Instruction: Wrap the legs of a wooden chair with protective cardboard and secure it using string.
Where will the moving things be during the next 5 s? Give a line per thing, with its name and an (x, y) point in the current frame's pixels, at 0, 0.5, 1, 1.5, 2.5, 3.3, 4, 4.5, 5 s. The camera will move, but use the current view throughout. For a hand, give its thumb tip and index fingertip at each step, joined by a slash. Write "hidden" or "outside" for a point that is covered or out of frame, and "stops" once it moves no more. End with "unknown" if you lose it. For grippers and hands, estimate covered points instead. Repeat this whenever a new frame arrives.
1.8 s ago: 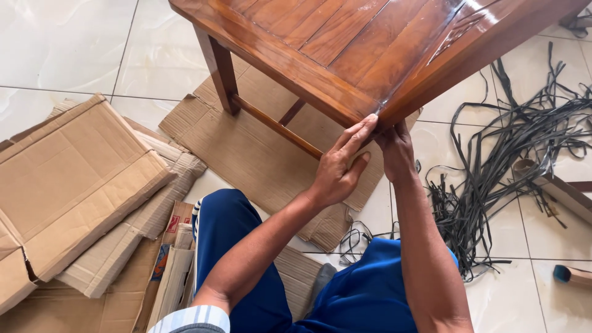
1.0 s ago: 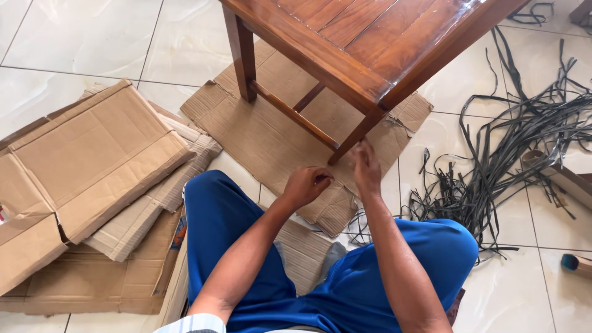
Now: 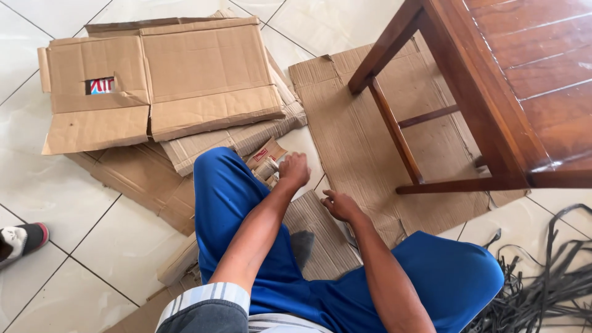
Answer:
folded cardboard strip: (268, 167) (273, 156) (331, 138) (394, 168) (482, 193) (491, 201) (472, 199) (436, 190) (461, 197)
short black string: hidden hidden hidden hidden hidden hidden hidden (387, 256) (429, 233)
left hand: (307, 168)/(303, 162) (289, 162)/(287, 161) (330, 136)/(334, 134) (382, 154)/(386, 151) (478, 205)/(475, 169) (495, 209)/(474, 195) (461, 216)/(457, 168) (410, 209)/(404, 177) (428, 231)/(440, 229)
right hand: (324, 201)/(323, 193) (333, 202)/(333, 197) (343, 180)/(343, 171) (375, 186)/(395, 164) (458, 204)/(469, 193) (464, 201)/(466, 198) (431, 233)/(452, 219) (380, 261)/(381, 255) (430, 238)/(426, 235)

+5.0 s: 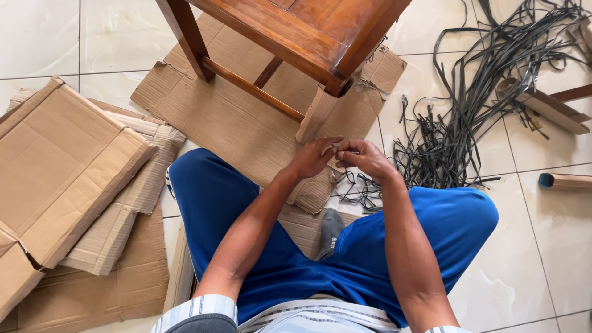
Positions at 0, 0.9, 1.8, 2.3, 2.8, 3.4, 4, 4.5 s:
folded cardboard strip: (316, 116) (316, 116) (324, 103) (323, 104) (312, 118) (310, 116) (311, 117) (316, 111)
short black string: (337, 151) (342, 127) (343, 105) (325, 115) (326, 136) (323, 134) (310, 105) (308, 112)
left hand: (332, 151)/(340, 142) (330, 131)/(333, 131) (327, 117)/(312, 87) (330, 122)/(326, 87) (311, 96)/(318, 86) (312, 85)/(314, 83) (308, 105)/(309, 98) (314, 110)/(316, 110)
right hand: (341, 154)/(338, 153) (359, 132)/(355, 130) (337, 111)/(340, 99) (312, 103)/(329, 85) (314, 105)/(331, 74) (314, 108)/(330, 74) (315, 103)/(330, 77) (316, 100)/(334, 85)

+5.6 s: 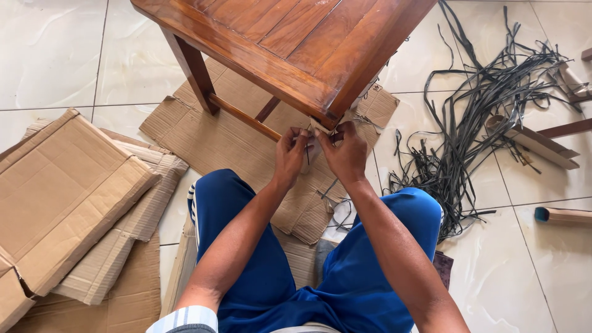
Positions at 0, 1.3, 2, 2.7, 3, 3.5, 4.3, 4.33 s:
short black string: (310, 140) (319, 136) (316, 137) (317, 142) stops
left hand: (305, 132)/(309, 135) (316, 137)/(317, 139) (311, 147)/(311, 149) (317, 154)/(315, 158) (323, 160)/(321, 162) (313, 140)/(315, 145) (320, 143)/(320, 146) (320, 143)/(320, 146)
right hand: (317, 133)/(337, 131) (330, 138)/(333, 137) (326, 142)/(325, 144) (322, 143)/(325, 144) (319, 145)/(325, 144) (320, 145)/(323, 143) (322, 151)/(320, 147) (322, 152)/(320, 148)

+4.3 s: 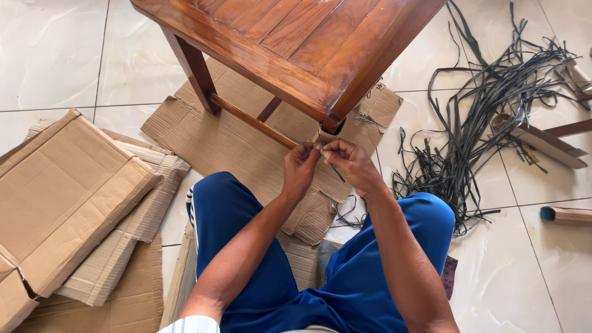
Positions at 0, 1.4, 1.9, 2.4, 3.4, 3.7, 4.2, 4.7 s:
right hand: (323, 155)/(322, 151) (326, 141)/(342, 124) (335, 143)/(341, 133) (318, 145)/(320, 145) (330, 154)/(321, 147) (329, 154)/(320, 146) (319, 149)/(319, 145) (321, 149)/(322, 147)

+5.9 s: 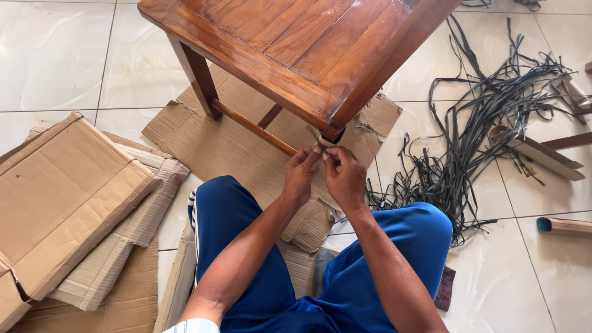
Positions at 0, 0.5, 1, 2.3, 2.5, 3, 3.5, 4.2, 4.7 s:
right hand: (325, 156)/(326, 156) (327, 157)/(324, 152) (326, 160)/(323, 156) (335, 145)/(336, 143) (337, 148)/(335, 144) (328, 155)/(328, 150) (323, 154)/(322, 150) (327, 151)/(329, 151) (330, 151)/(331, 150)

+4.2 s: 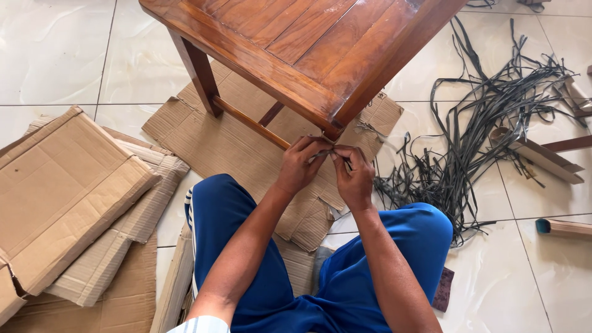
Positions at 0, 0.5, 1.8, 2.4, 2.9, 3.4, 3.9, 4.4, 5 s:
folded cardboard strip: (327, 143) (327, 143) (327, 143) (327, 143) (327, 143) (326, 154) (325, 153) (315, 158) (289, 151)
left hand: (328, 149)/(332, 148) (327, 148)/(331, 147) (324, 147)/(319, 152) (320, 142)/(317, 149) (319, 143)/(319, 148) (323, 168)/(324, 139) (323, 165)/(325, 138) (312, 185)/(305, 167) (309, 209)/(308, 193)
right hand: (334, 152)/(335, 152) (336, 151)/(337, 151) (330, 160)/(330, 156) (342, 166)/(339, 167) (339, 170)/(338, 170) (324, 167)/(339, 143) (325, 161)/(337, 148) (326, 185)/(332, 162) (346, 175)/(351, 164)

